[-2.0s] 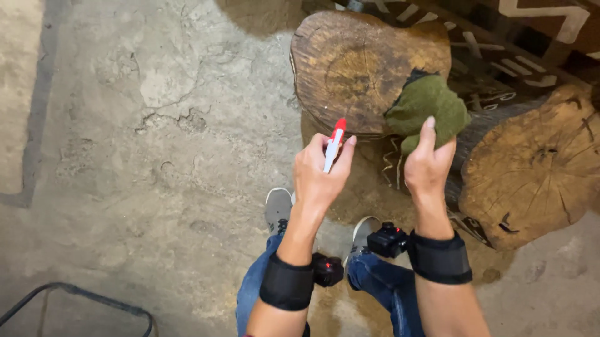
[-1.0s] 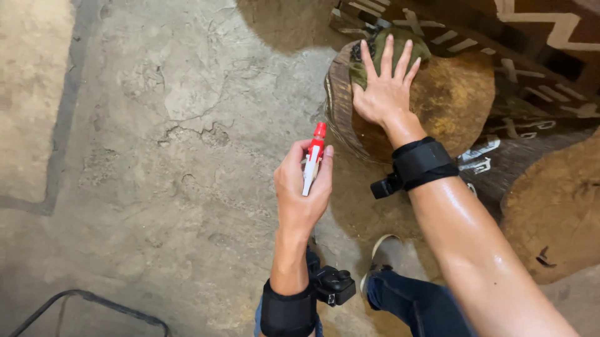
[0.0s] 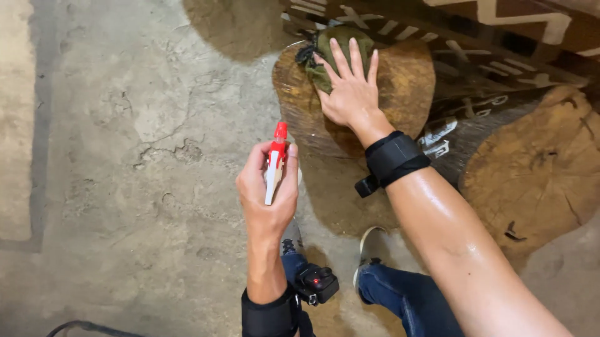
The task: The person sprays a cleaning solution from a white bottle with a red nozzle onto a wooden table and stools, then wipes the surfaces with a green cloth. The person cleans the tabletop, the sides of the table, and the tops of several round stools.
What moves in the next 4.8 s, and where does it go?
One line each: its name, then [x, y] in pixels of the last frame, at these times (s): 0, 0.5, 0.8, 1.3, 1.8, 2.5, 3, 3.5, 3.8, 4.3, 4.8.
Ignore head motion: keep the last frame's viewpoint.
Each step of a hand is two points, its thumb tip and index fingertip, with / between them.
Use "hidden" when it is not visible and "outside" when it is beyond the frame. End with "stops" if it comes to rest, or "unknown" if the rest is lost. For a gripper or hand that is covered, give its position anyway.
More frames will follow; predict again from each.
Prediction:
white spray bottle with red nozzle: [276, 164] [302, 159] [283, 173] [256, 179] [285, 178] [302, 181] [272, 182] [261, 174] [272, 199] [353, 286] outside
green cloth: [337, 56] [409, 66] [413, 75] [316, 71] [322, 103] [402, 112] [324, 104] [300, 84] [292, 135] [395, 210] outside
left hand: [292, 147]/[285, 149] [320, 143]/[310, 144] [298, 155]/[290, 156] [269, 163]/[264, 165] [300, 164]/[291, 166] [318, 169]/[310, 167] [285, 169]/[277, 167] [274, 160]/[267, 158] [286, 179]/[275, 175] [379, 280]/[365, 253] outside
right hand: [318, 91]/[318, 54] [377, 94]/[394, 60] [374, 102]/[400, 67] [288, 115]/[281, 77] [316, 144]/[311, 115] [367, 142]/[385, 111] [294, 146]/[292, 108] [281, 132]/[268, 102] [304, 134]/[294, 123] [400, 223]/[400, 196] outside

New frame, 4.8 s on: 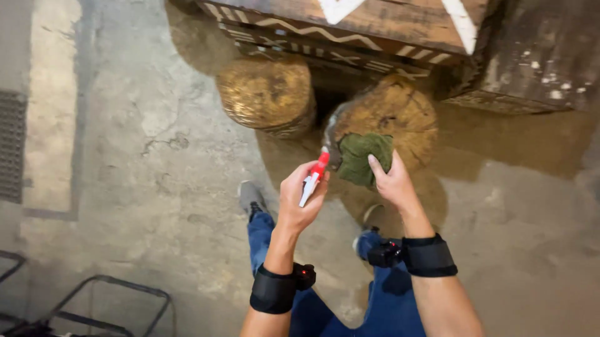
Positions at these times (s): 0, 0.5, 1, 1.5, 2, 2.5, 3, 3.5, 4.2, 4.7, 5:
white spray bottle with red nozzle: [314, 180] [363, 179] [367, 173] [357, 172] [345, 163] [334, 157] [333, 165] [341, 172] [366, 168] [350, 175] [339, 178]
green cloth: [365, 157] [427, 164] [423, 144] [379, 119] [380, 109] [389, 88] [371, 104] [346, 130] [395, 92] [415, 106] [379, 110]
left hand: [327, 176]/[320, 165] [375, 176]/[365, 177] [378, 168]/[367, 172] [367, 163]/[359, 163] [355, 154]/[348, 154] [344, 148]/[339, 151] [341, 157]/[335, 157] [349, 164]/[344, 165] [377, 159]/[369, 160] [359, 166]/[355, 168] [347, 170]/[342, 172]
right hand: [370, 157]/[372, 142] [436, 165]/[441, 153] [433, 145]/[439, 134] [388, 120]/[405, 98] [363, 128]/[373, 102] [373, 99]/[394, 76] [355, 121]/[359, 94] [339, 153]/[331, 131] [387, 108]/[392, 89] [396, 120]/[409, 104] [364, 129]/[373, 106]

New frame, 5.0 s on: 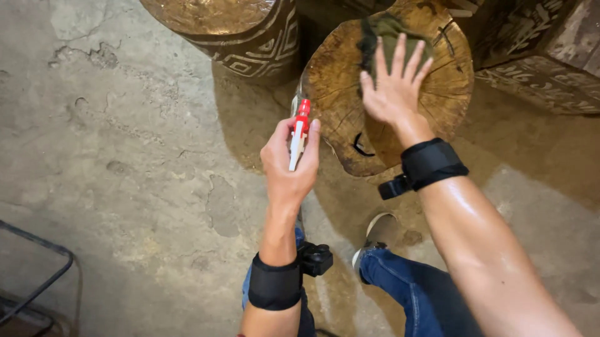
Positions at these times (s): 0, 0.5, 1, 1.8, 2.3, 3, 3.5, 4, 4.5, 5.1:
white spray bottle with red nozzle: [299, 135] [310, 134] [339, 142] [302, 138] [316, 156] [356, 180] [333, 175] [274, 192] outside hidden
green cloth: [392, 45] [326, 89] [399, 66] [384, 79] [337, 110] [434, 103] [370, 130] [321, 122] [359, 244] hidden
left hand: [316, 122]/[306, 125] [326, 123]/[319, 120] [359, 132]/[350, 132] [317, 128]/[310, 128] [330, 147]/[322, 141] [372, 171]/[363, 171] [349, 166]/[342, 164] [290, 174]/[285, 171] outside unknown
right hand: [363, 73]/[383, 40] [311, 130]/[302, 100] [381, 94]/[394, 59] [348, 101]/[369, 69] [320, 145]/[320, 116] [408, 127]/[430, 96] [345, 156]/[360, 129] [343, 126]/[333, 110] [335, 281]/[374, 194] unknown

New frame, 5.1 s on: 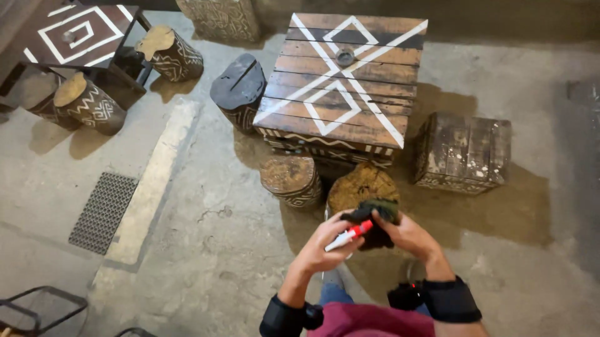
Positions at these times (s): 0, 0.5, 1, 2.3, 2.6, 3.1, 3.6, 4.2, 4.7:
white spray bottle with red nozzle: [347, 237] [432, 212] [476, 178] [435, 129] [461, 108] [453, 105] [421, 114] [421, 95] [440, 82]
green cloth: [373, 223] [437, 181] [452, 154] [488, 82] [511, 61] [506, 51] [479, 50] [474, 34] [468, 38]
left hand: [361, 242]/[358, 226] [446, 206]/[442, 198] [489, 180]/[480, 167] [446, 118]/[437, 116] [468, 95]/[458, 94] [459, 91]/[450, 91] [425, 100]/[415, 99] [420, 81]/[415, 87] [437, 68]/[428, 71]
right hand: [375, 215]/[368, 211] [438, 180]/[429, 176] [475, 139]/[428, 158] [503, 69]/[483, 72] [523, 49]/[505, 55] [514, 41]/[497, 45] [486, 38]/[469, 45] [477, 26]/[465, 25] [471, 33]/[460, 34]

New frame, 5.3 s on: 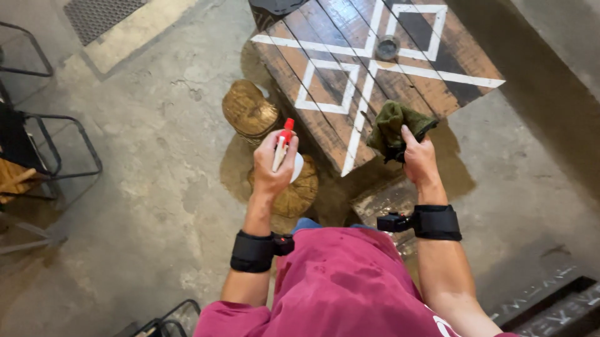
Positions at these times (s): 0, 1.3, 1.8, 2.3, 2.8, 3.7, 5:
white spray bottle with red nozzle: [284, 150] [312, 104] [322, 97] [322, 96] [299, 75] [292, 76] [291, 75]
green cloth: [399, 129] [364, 112] [361, 98] [362, 80] [345, 64] [304, 63] [346, 47]
left hand: [294, 138]/[290, 133] [320, 98]/[315, 102] [328, 90]/[324, 95] [329, 90]/[323, 103] [305, 66]/[301, 67] [296, 68]/[293, 67] [297, 68]/[294, 67]
right hand: [404, 127]/[402, 117] [369, 112]/[367, 109] [363, 98]/[360, 95] [363, 80]/[362, 78] [330, 72]/[342, 57] [296, 77]/[294, 57] [339, 57]/[346, 39]

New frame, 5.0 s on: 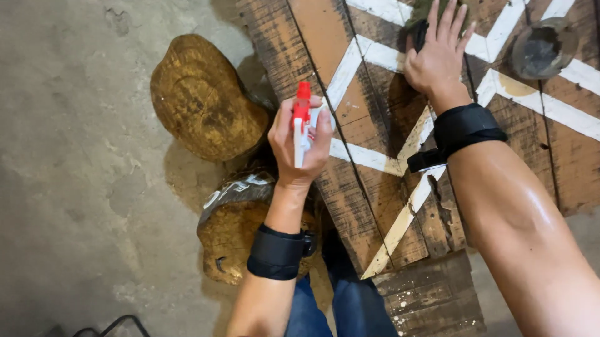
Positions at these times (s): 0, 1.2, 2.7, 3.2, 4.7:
white spray bottle with red nozzle: [304, 125] [261, 172] [295, 156] [304, 171] [334, 185]
green cloth: [431, 21] [314, 64] [323, 78] [439, 41] [413, 74]
left hand: [323, 109]/[315, 101] [266, 155]/[267, 145] [304, 139]/[300, 127] [315, 154]/[311, 143] [346, 170]/[342, 160]
right hand: [409, 40]/[439, 1] [304, 103]/[321, 36] [330, 104]/[302, 83] [420, 64]/[437, 31] [396, 103]/[401, 70]

